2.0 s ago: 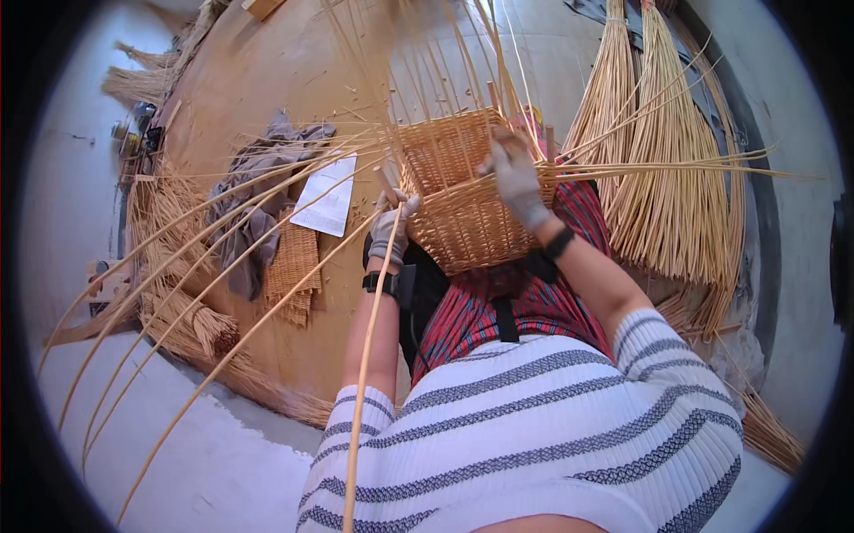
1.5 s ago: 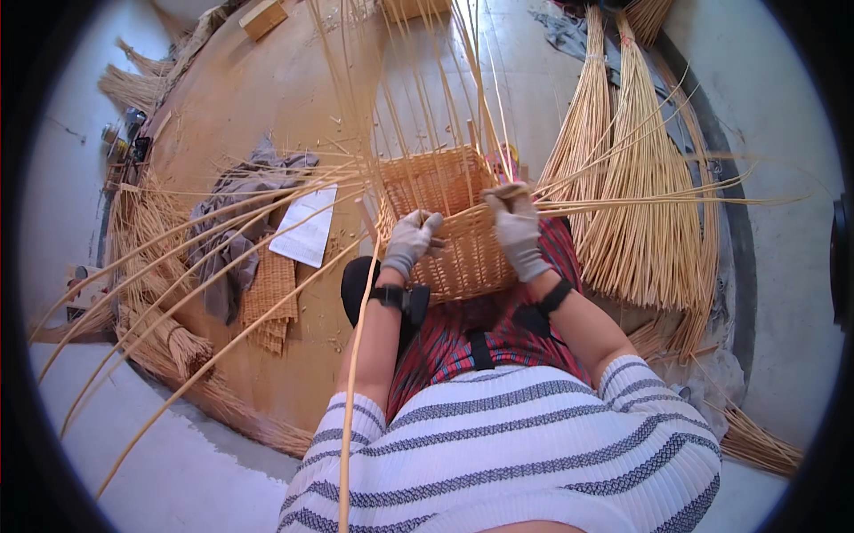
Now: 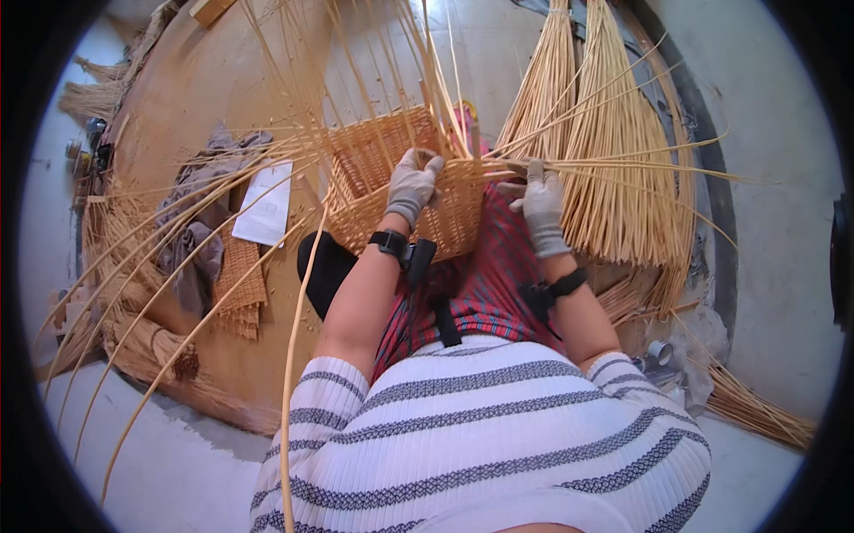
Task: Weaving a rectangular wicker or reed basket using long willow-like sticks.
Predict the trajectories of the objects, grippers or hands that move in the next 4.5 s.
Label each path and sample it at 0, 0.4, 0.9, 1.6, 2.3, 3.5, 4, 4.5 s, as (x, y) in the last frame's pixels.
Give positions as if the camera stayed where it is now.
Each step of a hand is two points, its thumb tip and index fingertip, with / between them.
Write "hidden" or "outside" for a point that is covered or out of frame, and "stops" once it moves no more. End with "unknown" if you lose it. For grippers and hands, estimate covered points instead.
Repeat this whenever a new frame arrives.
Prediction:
left hand: (441, 158)/(435, 160) (329, 226)/(321, 216) (329, 224)/(316, 214) (368, 190)/(364, 194) (413, 162)/(416, 168) (426, 155)/(419, 165) (458, 147)/(455, 153) (462, 155)/(458, 154)
right hand: (525, 165)/(519, 170) (320, 320)/(284, 322) (439, 149)/(445, 140) (420, 139)/(424, 113) (428, 131)/(425, 121) (508, 151)/(496, 157) (528, 135)/(533, 129) (550, 88)/(549, 84)

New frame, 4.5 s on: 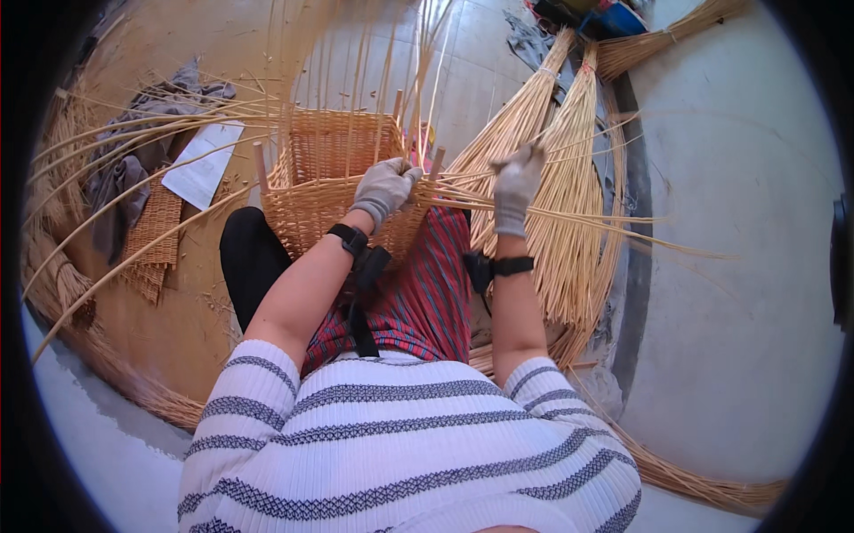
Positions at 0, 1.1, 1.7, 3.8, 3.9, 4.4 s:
left hand: (416, 175)/(412, 173) (437, 118)/(434, 96) (247, 208)/(253, 196) (284, 165)/(278, 154) (329, 176)/(326, 178) (339, 172)/(330, 181)
right hand: (523, 140)/(524, 136) (415, 172)/(432, 171) (416, 142)/(448, 125) (402, 179)/(405, 179) (405, 178)/(412, 173) (425, 173)/(430, 165)

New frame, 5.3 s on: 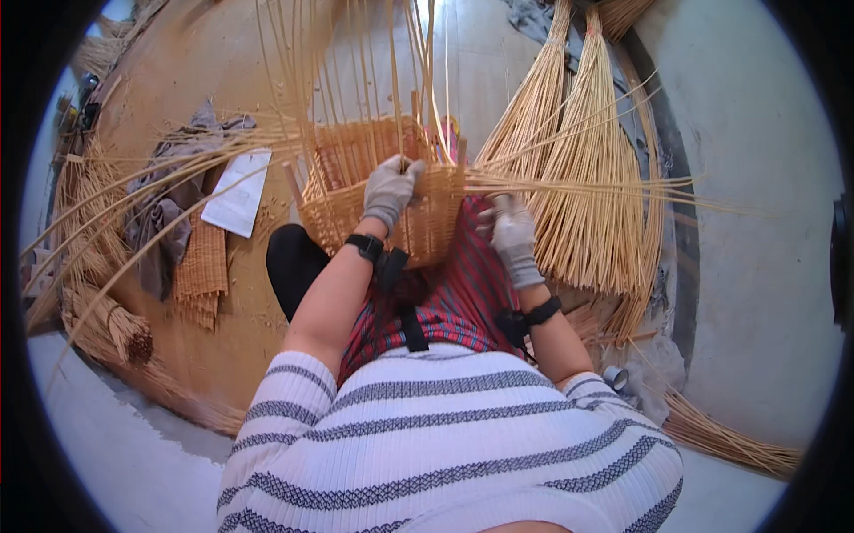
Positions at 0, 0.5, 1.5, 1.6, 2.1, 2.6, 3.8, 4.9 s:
rectangular wicker basket: (380, 193) (367, 190) (450, 195) (451, 187) (391, 125) (367, 199) (367, 218) (360, 206)
left hand: (422, 165)/(418, 172) (383, 130)/(386, 144) (401, 372)/(414, 320) (439, 356)/(444, 286) (336, 182)/(281, 130) (299, 238)/(284, 226) (310, 219)/(313, 231) (340, 215)/(334, 220)
right hand: (497, 195)/(488, 195) (461, 227)/(459, 225) (589, 181)/(569, 167) (593, 179)/(572, 165) (544, 116)/(524, 120) (442, 180)/(453, 176) (388, 212)/(393, 210) (274, 154)/(276, 146)

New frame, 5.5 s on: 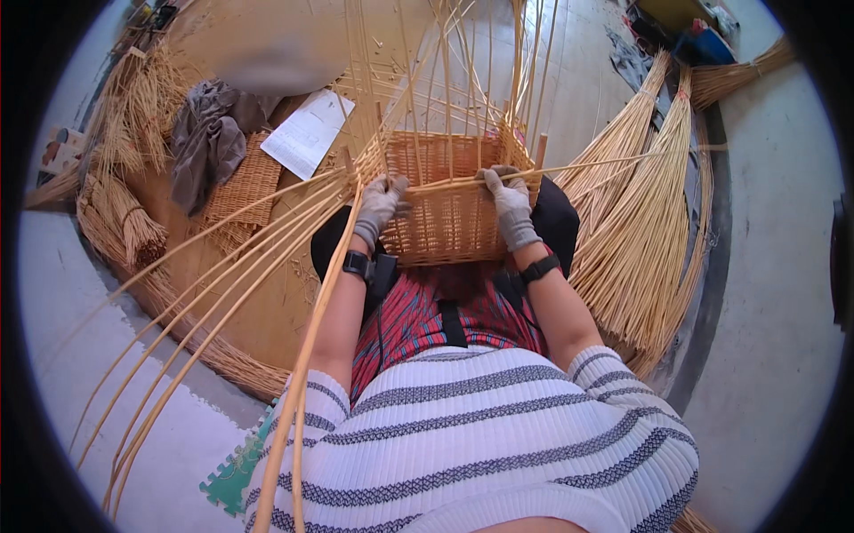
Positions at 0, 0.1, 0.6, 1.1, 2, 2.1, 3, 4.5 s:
rectangular wicker basket: (447, 197) (449, 194) (447, 191) (450, 196) (455, 195) (447, 193) (436, 179) (449, 179)
left hand: (401, 173)/(402, 186) (411, 179)/(403, 188) (414, 173)/(408, 187) (435, 164)/(416, 154) (467, 155)/(456, 143) (506, 172)/(502, 170) (522, 155)/(513, 131) (453, 130)/(459, 125)
right hand: (486, 171)/(493, 168) (483, 163)/(490, 159) (508, 154)/(512, 140) (529, 174)/(544, 168) (592, 189)/(590, 187) (594, 194)/(593, 192) (576, 134)/(565, 131) (519, 139)/(526, 131)

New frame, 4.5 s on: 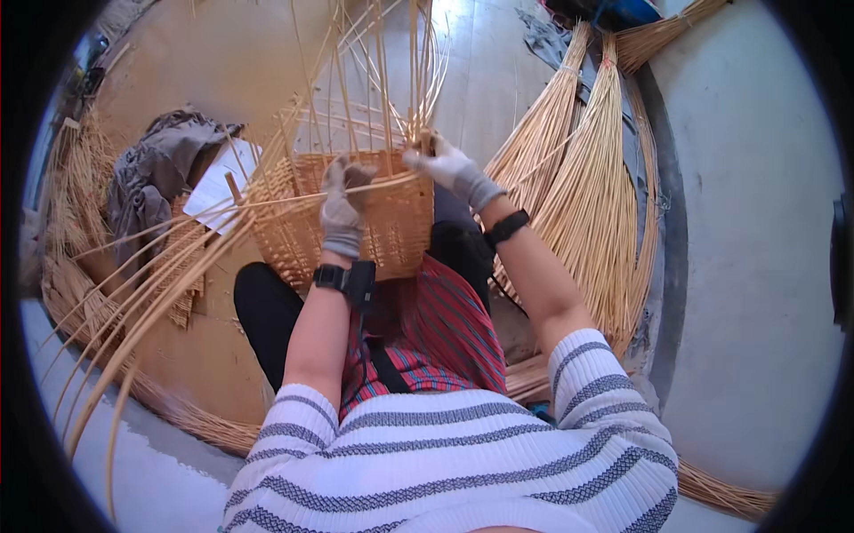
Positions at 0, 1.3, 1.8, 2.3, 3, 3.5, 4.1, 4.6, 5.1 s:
rectangular wicker basket: (344, 216) (340, 215) (341, 228) (341, 259) (346, 265) (337, 256) (343, 248) (337, 254) (347, 251)
left hand: (337, 164)/(344, 156) (380, 213)/(381, 181) (238, 268)/(234, 272) (208, 297)/(226, 304) (250, 298)/(232, 266) (236, 307)/(235, 295) (297, 270)/(279, 255) (293, 258)/(271, 251) (286, 255)/(274, 245)
right hand: (410, 155)/(421, 143) (409, 167)/(427, 161) (412, 168)/(418, 173) (412, 204)/(430, 186) (271, 442)/(277, 413) (377, 209)/(363, 219) (372, 219)/(370, 213) (292, 215)/(286, 198) (292, 229)/(291, 172)

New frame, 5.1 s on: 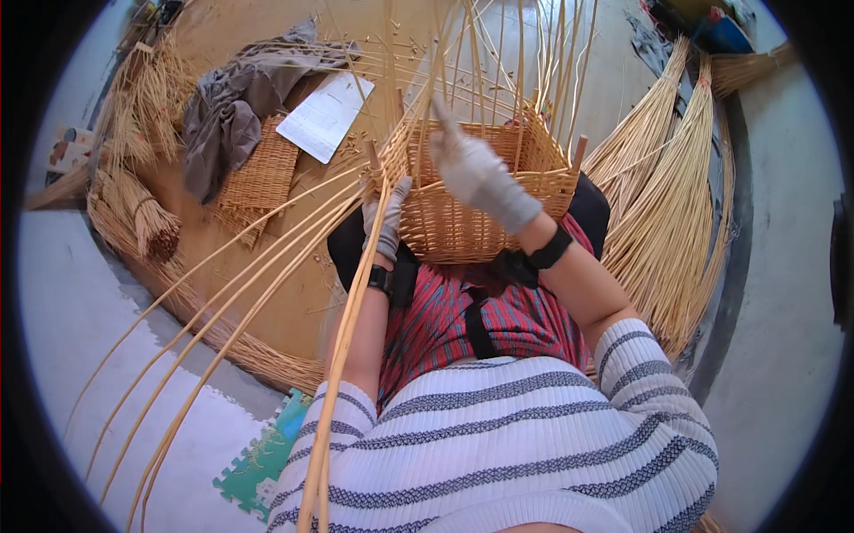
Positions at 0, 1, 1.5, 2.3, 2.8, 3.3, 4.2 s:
left hand: (407, 183)/(391, 172) (462, 169)/(456, 172) (462, 167)/(447, 171) (518, 165)/(509, 169) (534, 152)/(517, 155) (430, 196)/(424, 191) (330, 205)/(333, 190)
right hand: (434, 153)/(444, 99) (516, 138)/(520, 129) (537, 152)/(533, 145) (585, 146)/(599, 134) (620, 171)/(614, 171) (557, 189)/(550, 194) (390, 255)/(371, 242)

